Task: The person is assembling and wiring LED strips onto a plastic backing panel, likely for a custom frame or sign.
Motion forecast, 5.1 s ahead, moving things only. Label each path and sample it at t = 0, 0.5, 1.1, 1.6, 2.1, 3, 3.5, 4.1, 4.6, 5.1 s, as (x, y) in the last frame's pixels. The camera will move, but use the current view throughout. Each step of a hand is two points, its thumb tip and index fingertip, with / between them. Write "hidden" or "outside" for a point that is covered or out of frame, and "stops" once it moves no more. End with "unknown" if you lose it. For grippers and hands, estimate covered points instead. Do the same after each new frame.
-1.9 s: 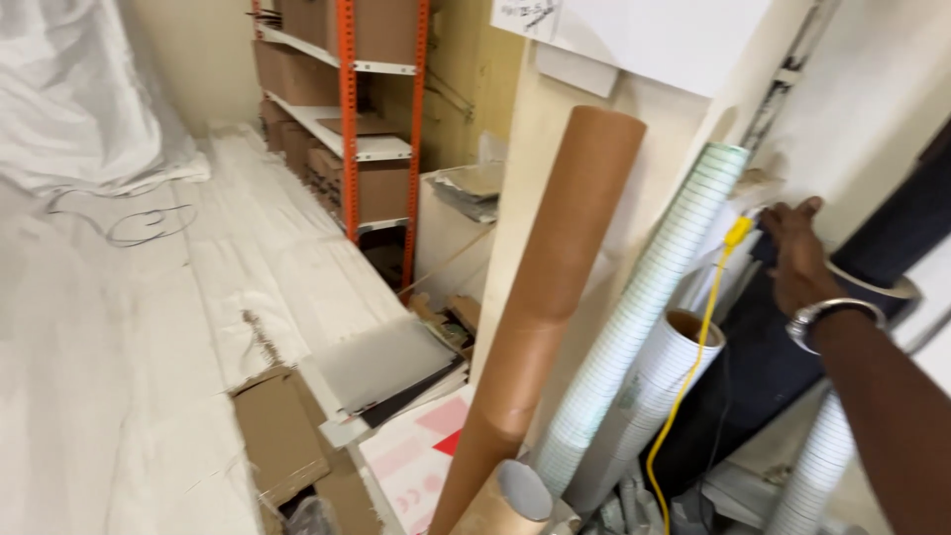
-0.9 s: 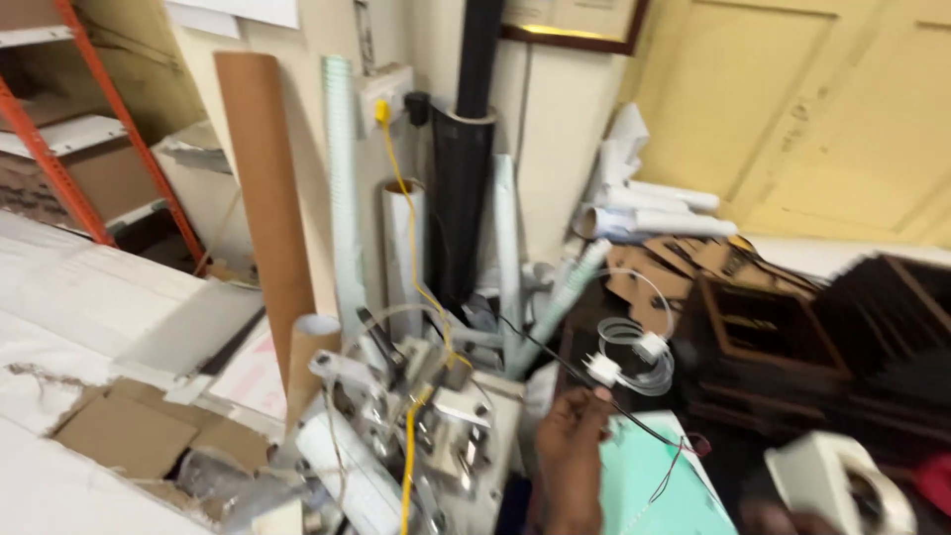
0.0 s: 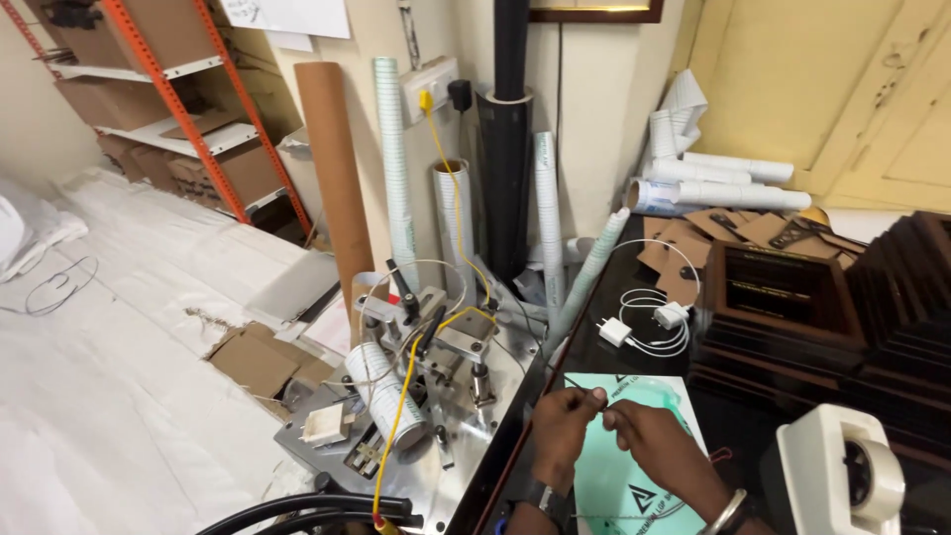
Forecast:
thin LED strip with red and black leads: hidden hidden (593, 526) (593, 526) (593, 526) (593, 526) (625, 521) (636, 520) (650, 531) (656, 415)
black power adapter cable: (547, 357) (536, 355) (458, 301) (436, 323) (449, 317) stops
left hand: (602, 390)/(601, 408) (575, 405)/(574, 420) (395, 339)/(393, 342) (369, 409)/(366, 402) (468, 477)/(463, 463) (696, 528)/(676, 490) (643, 534)/(644, 508) (587, 521)/(594, 513) (594, 513)/(598, 510) (612, 414)/(610, 408)
right hand: (608, 414)/(612, 431) (603, 452)/(618, 480) (640, 468)/(637, 476) (661, 447)/(655, 435) (658, 455)/(654, 442) outside outside outside outside outside

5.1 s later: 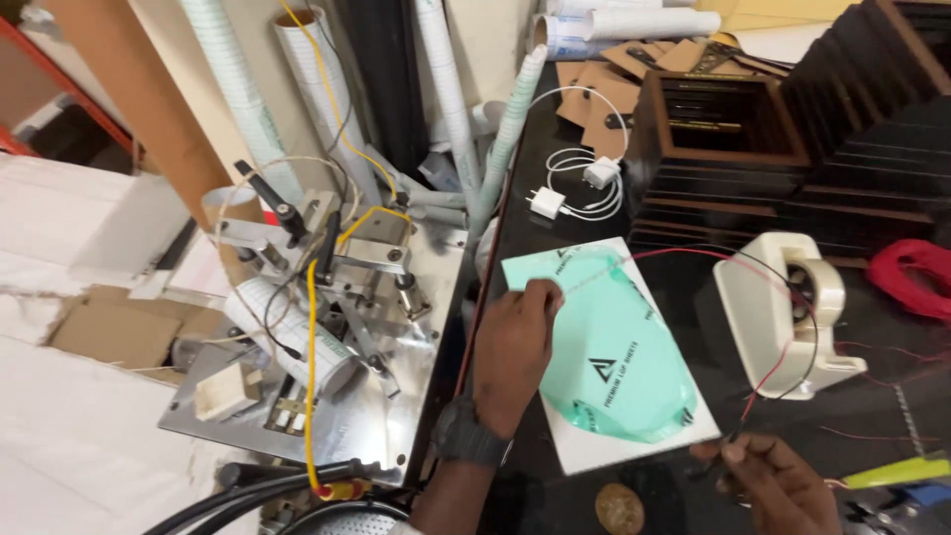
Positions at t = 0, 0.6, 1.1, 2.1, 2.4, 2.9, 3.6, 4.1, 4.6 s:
thin LED strip with red and black leads: (576, 285) (579, 305) (586, 303) (625, 314) (647, 325) (662, 330) (660, 341) (649, 351) (644, 352)
left hand: (555, 304)/(552, 299) (580, 303)/(583, 295) (582, 302)/(580, 289) (540, 289)/(547, 292) (551, 323)/(556, 316) (561, 358)/(554, 346) (565, 375)/(553, 365) (554, 367)/(549, 370) (555, 361)/(554, 368)
right hand: (729, 455)/(723, 449) (632, 354)/(639, 325) (639, 320)/(633, 304) (720, 297)/(705, 286) (765, 308)/(743, 303) (786, 315)/(761, 308) (783, 326)/(760, 315) (762, 339)/(750, 314) (746, 336)/(738, 319)

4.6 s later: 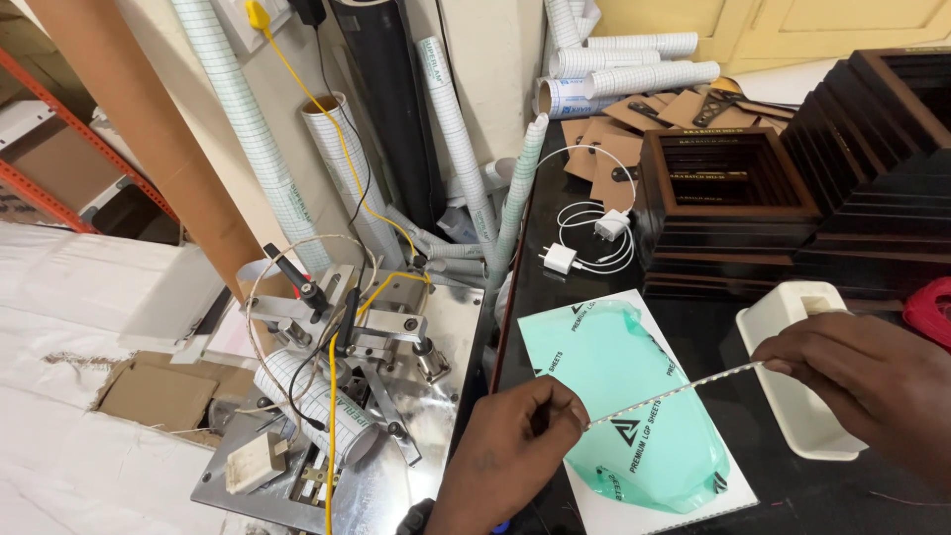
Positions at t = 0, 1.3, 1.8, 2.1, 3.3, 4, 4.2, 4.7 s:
white panel with green protective film: (633, 412) (633, 412) (633, 412) (633, 412) (756, 424) (777, 454) (779, 450) (769, 437)
thin LED strip with red and black leads: (675, 391) (575, 324) (580, 333) (577, 332) (797, 350) (798, 373) (815, 362) (803, 374)
left hand: (576, 419)/(576, 425) (525, 312)/(512, 310) (534, 336)/(505, 316) (535, 317)/(516, 334) (673, 391)/(684, 349) (645, 396)/(678, 375) (682, 399)/(689, 369) (695, 398)/(685, 371)
right hand: (778, 379)/(768, 360) (633, 315)/(629, 311) (631, 329)/(630, 325) (629, 327)/(627, 328) outside outside/(946, 351) outside outside

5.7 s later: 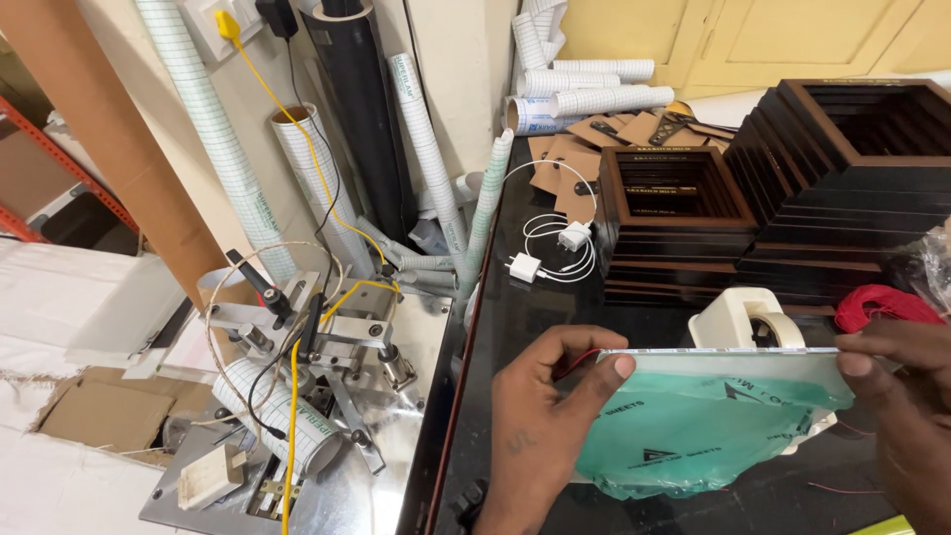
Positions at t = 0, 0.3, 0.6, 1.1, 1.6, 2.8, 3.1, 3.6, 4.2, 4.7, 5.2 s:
white panel with green protective film: (706, 416) (704, 417) (703, 418) (702, 417) (685, 420) (687, 421) (685, 426) (678, 402) (701, 401) (700, 398) (710, 394)
thin LED strip with red and black leads: (721, 351) (726, 352) (726, 352) (726, 353) (736, 356) (719, 362) (710, 366) (715, 361) (728, 358) (729, 353) (739, 357)
left hand: (627, 356)/(618, 347) (626, 356)/(615, 348) (622, 358)/(610, 345) (618, 359)/(605, 348) (606, 367)/(600, 357) (590, 372)/(582, 358) (658, 369)/(621, 316) (836, 363)/(812, 368) (835, 360)/(810, 358) (836, 356)/(806, 360) (845, 362)/(810, 364)
right hand: (846, 350)/(846, 342) (867, 352)/(859, 337) (873, 358)/(864, 342) (870, 357)/(860, 344) (923, 356)/(882, 340) (897, 372)/(874, 355) (901, 372)/(874, 356) (892, 371)/(870, 355) (855, 397)/(834, 394) (837, 412)/(825, 417) (852, 443)/(828, 445)

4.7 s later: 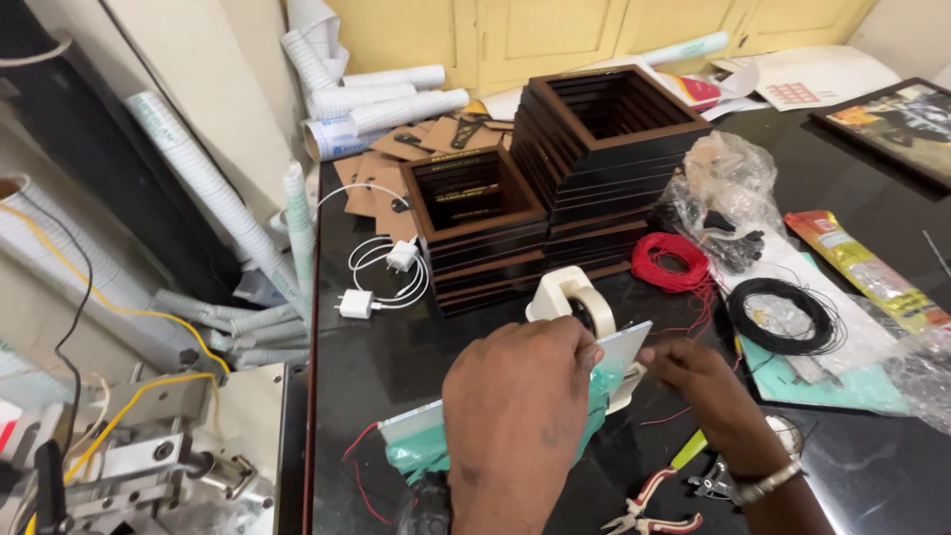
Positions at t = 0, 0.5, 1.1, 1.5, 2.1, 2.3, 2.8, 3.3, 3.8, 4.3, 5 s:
white panel with green protective film: (513, 416) (519, 409) (515, 424) (509, 423) (510, 428) (510, 428) (511, 430) (517, 434) (516, 433) (516, 435) (519, 443)
thin LED strip with red and black leads: (514, 374) (522, 377) (524, 382) (519, 383) (521, 385) (521, 385) (522, 388) (523, 392) (525, 394) (524, 391) (525, 400)
piece of clear tape: hidden hidden (652, 332) (629, 339) (629, 343) (629, 343) (630, 346) (630, 345) (637, 338) (639, 337) (644, 348)
left hand: (595, 353)/(577, 362) (602, 357)/(579, 365) (604, 363)/(582, 370) (599, 361)/(583, 369) (603, 364)/(584, 373) (604, 366)/(585, 373) (605, 365)/(586, 376) (605, 371)/(586, 376) (606, 376)/(587, 378) (606, 373)/(587, 373) (609, 380)/(589, 378)
right hand: (644, 364)/(638, 370) (658, 389)/(644, 396) (655, 314)/(644, 315) (645, 335)/(639, 336) (649, 338)/(638, 336) (647, 338)/(642, 339) (639, 343)/(640, 343) (642, 348)/(624, 341) (677, 316)/(658, 343) (671, 319)/(658, 341) (682, 309)/(660, 316)

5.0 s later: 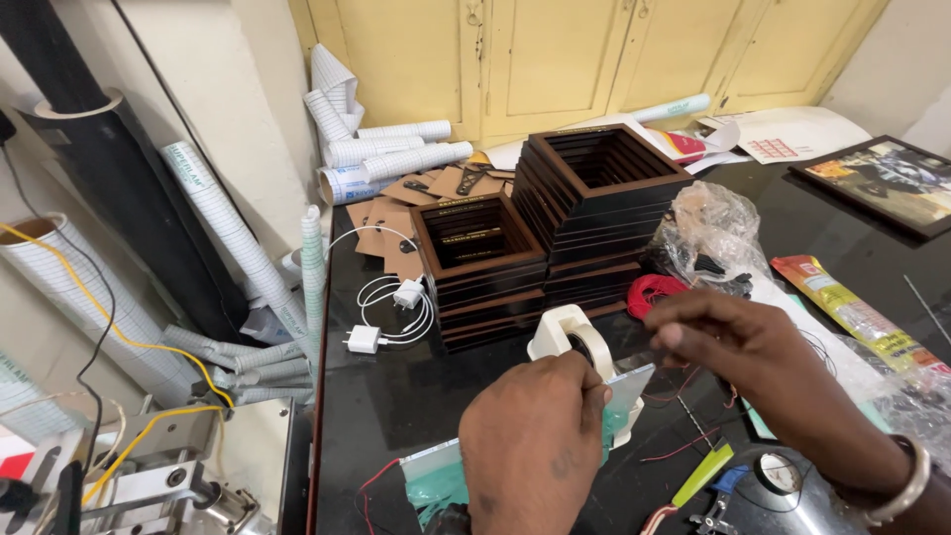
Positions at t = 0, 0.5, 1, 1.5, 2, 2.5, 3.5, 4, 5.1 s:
white panel with green protective film: (520, 452) (512, 459) (515, 451) (519, 453) (521, 458) (525, 452) (516, 466) (537, 467) (506, 478)
thin LED strip with red and black leads: (526, 412) (518, 416) (522, 415) (527, 419) (526, 420) (532, 410) (521, 414) (551, 409) (524, 417)
piece of clear tape: (633, 363) (617, 374) (627, 363) (639, 370) (634, 384) hidden hidden hidden hidden
left hand: (602, 392)/(584, 390) (600, 394)/(579, 402) (595, 395)/(574, 401) (600, 406)/(580, 405) (602, 404)/(586, 402) (600, 400)/(584, 400) (595, 399)/(578, 404) (573, 436)/(539, 414) (415, 475)/(414, 457)
right hand: (668, 329)/(649, 336) (637, 384)/(623, 366) (679, 366)/(655, 351) (672, 386)/(664, 361) (654, 382)/(654, 369) (662, 366)/(641, 362) (639, 373)/(636, 367) (662, 378)/(652, 371) (645, 389)/(639, 377)

